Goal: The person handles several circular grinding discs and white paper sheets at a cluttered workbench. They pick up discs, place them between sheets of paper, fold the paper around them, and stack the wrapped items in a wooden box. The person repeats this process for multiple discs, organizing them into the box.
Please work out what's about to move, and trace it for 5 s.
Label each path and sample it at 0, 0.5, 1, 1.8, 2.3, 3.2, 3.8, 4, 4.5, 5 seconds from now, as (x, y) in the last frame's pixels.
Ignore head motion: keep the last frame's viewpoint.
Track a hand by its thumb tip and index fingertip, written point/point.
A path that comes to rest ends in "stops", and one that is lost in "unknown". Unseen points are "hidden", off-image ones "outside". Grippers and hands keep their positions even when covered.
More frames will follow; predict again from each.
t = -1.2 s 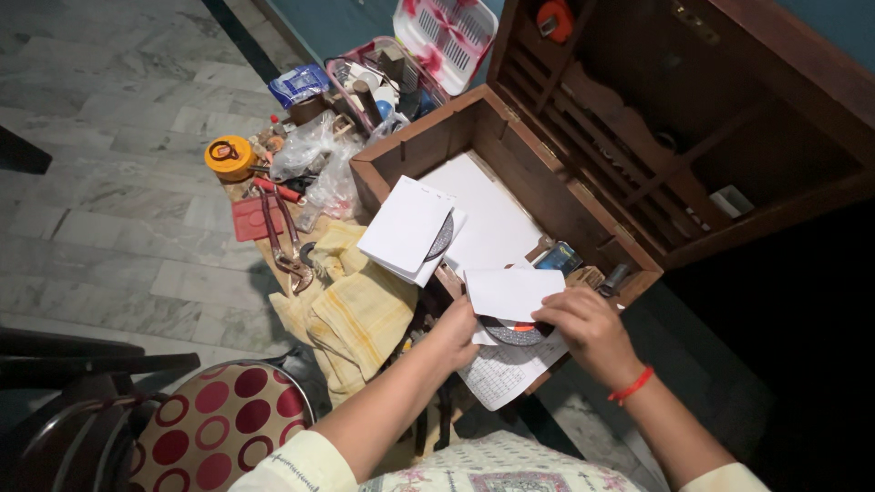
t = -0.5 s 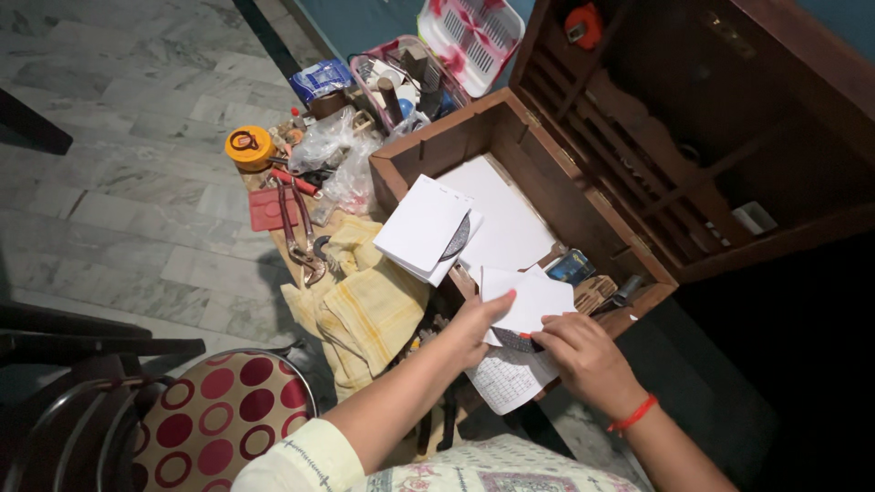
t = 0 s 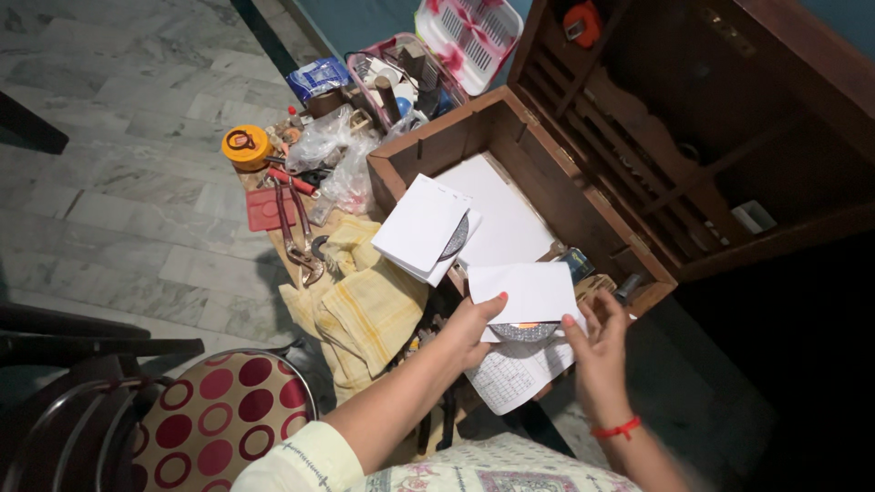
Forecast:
grinding disc in folded white paper: (522, 302) (535, 311) (541, 324) (545, 302) (566, 300) (451, 240) (428, 224) (431, 225) stops
printed paper sheet: (514, 374) (514, 374) (514, 374) (503, 356) (510, 350) (494, 345) stops
left hand: (505, 296)/(512, 292) (518, 304)/(524, 296) (525, 316)/(528, 300) (507, 321)/(490, 273) (480, 345)/(433, 293) (406, 242)/(387, 221) (416, 220)/(407, 188) (418, 220)/(411, 187) (423, 226)/(410, 194) (424, 227)/(407, 196)
right hand: (569, 315)/(599, 290) (561, 285)/(574, 260) (539, 302)/(531, 265) (543, 301)/(539, 284) (571, 297)/(571, 281) (460, 230)/(457, 226) (452, 222)/(448, 228) (451, 227)/(451, 231) (454, 230)/(461, 229) (452, 232)/(470, 221)

